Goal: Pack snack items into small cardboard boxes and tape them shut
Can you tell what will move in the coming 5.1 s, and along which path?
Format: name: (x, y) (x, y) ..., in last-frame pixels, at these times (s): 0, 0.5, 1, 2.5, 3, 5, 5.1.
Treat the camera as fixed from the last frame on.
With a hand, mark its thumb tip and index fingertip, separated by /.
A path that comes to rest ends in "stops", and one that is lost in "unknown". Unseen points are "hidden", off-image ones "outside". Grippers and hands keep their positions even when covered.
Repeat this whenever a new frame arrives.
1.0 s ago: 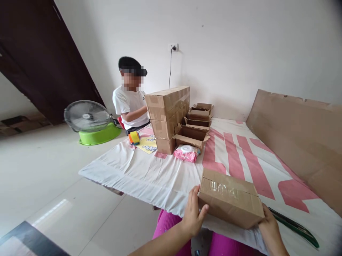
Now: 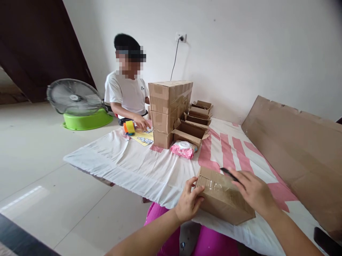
small cardboard box: (224, 196) (221, 198) (222, 198) (230, 201) (229, 200) (227, 198) (216, 196)
green utility knife: (233, 177) (230, 178) (244, 185) (269, 200) (258, 197) (274, 229) (274, 229)
left hand: (199, 197)/(204, 188) (198, 197)/(203, 188) (198, 197)/(203, 188) (201, 197)/(207, 189) (202, 197)/(207, 190) (202, 201)/(197, 180) (196, 192)/(190, 176)
right hand: (235, 181)/(229, 169) (218, 178)/(207, 173) (229, 184)/(218, 179) (279, 204)/(255, 194) (248, 195)/(234, 189) unknown

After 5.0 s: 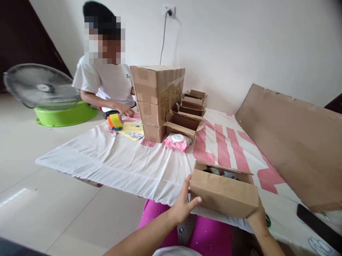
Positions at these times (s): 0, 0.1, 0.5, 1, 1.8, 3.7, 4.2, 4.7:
small cardboard box: (223, 191) (213, 188) (208, 185) (211, 191) (213, 188) (211, 180) (212, 182) (204, 172)
white and brown snack packet: (222, 173) (219, 174) (209, 178) (209, 181) (210, 177) (205, 174) (203, 180) (236, 172)
left hand: (198, 196)/(193, 175) (192, 187)/(185, 170) (185, 188)/(180, 170) (186, 190)/(188, 195) (192, 189)/(197, 179) (194, 198)/(199, 162) (191, 202)/(190, 186) (183, 179)/(179, 181)

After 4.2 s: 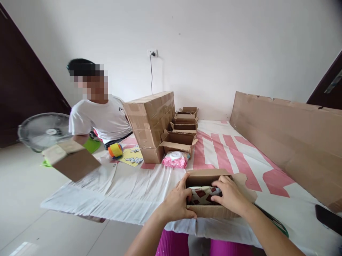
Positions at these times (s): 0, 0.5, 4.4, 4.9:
small cardboard box: (213, 195) (209, 196) (176, 157) (176, 150)
white and brown snack packet: (204, 195) (231, 182) (178, 170) (178, 169)
left hand: (194, 221)/(191, 204) (182, 197)/(179, 200) (171, 173)/(170, 165) (184, 178)/(182, 172)
right hand: (213, 195)/(212, 187) (259, 186)/(257, 183) unknown

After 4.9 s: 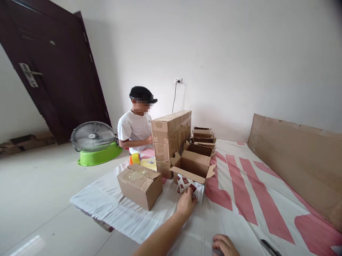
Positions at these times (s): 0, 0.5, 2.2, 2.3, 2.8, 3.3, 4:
small cardboard box: (140, 186) (140, 186) (240, 242) (241, 242) (243, 243) (238, 245) (241, 243)
green utility knife: (270, 248) (270, 248) (270, 248) (270, 248) (289, 226) (225, 212) (285, 243)
white and brown snack packet: (190, 188) (188, 176) stops
left hand: (194, 200)/(193, 193) (193, 199)/(191, 186) (207, 245)/(200, 221) (207, 242)/(201, 217) (212, 244)/(216, 229) (212, 245)/(215, 230) (210, 243)/(214, 231)

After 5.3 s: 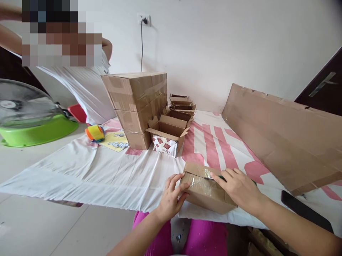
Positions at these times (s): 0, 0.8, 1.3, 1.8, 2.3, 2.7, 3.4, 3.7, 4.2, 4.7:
small cardboard box: (207, 189) (210, 190) (212, 195) (208, 195) (207, 192) (207, 192) (206, 192) (205, 192) (209, 192) (209, 192)
green utility knife: (224, 178) (248, 183) (249, 191) (250, 200) (252, 209) stops
left hand: (184, 191)/(188, 185) (182, 201)/(188, 196) (179, 204)/(189, 204) (178, 207)/(189, 203) (179, 190)/(177, 179) (181, 184)/(179, 178) (183, 182)/(178, 183) (171, 184)/(167, 188) (196, 225)/(198, 234) (195, 218)/(196, 227)
right hand: (227, 179)/(212, 174) (252, 185)/(243, 172) (239, 193)/(234, 186) (229, 207)/(229, 192) (220, 205)/(223, 198) (219, 205)/(222, 198) (219, 205)/(222, 198) (219, 203)/(222, 194) (231, 223)/(230, 226) (315, 218)/(316, 220)

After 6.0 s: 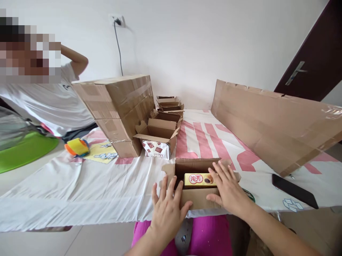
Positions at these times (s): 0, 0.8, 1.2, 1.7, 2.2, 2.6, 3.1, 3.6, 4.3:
left hand: (187, 200)/(185, 185) (186, 205)/(182, 199) (187, 205)/(183, 197) (183, 207)/(184, 188) (184, 184)/(182, 187) (183, 180)/(179, 191) (184, 182)/(179, 191) (183, 182)/(176, 193) (180, 189)/(178, 176)
right hand: (206, 196)/(208, 169) (211, 188)/(209, 176) (209, 180)/(208, 172) (208, 177)/(207, 168) (216, 167)/(209, 167) (223, 183)/(220, 173) (207, 173)/(205, 176) (226, 161)/(223, 162) (270, 214)/(266, 211)

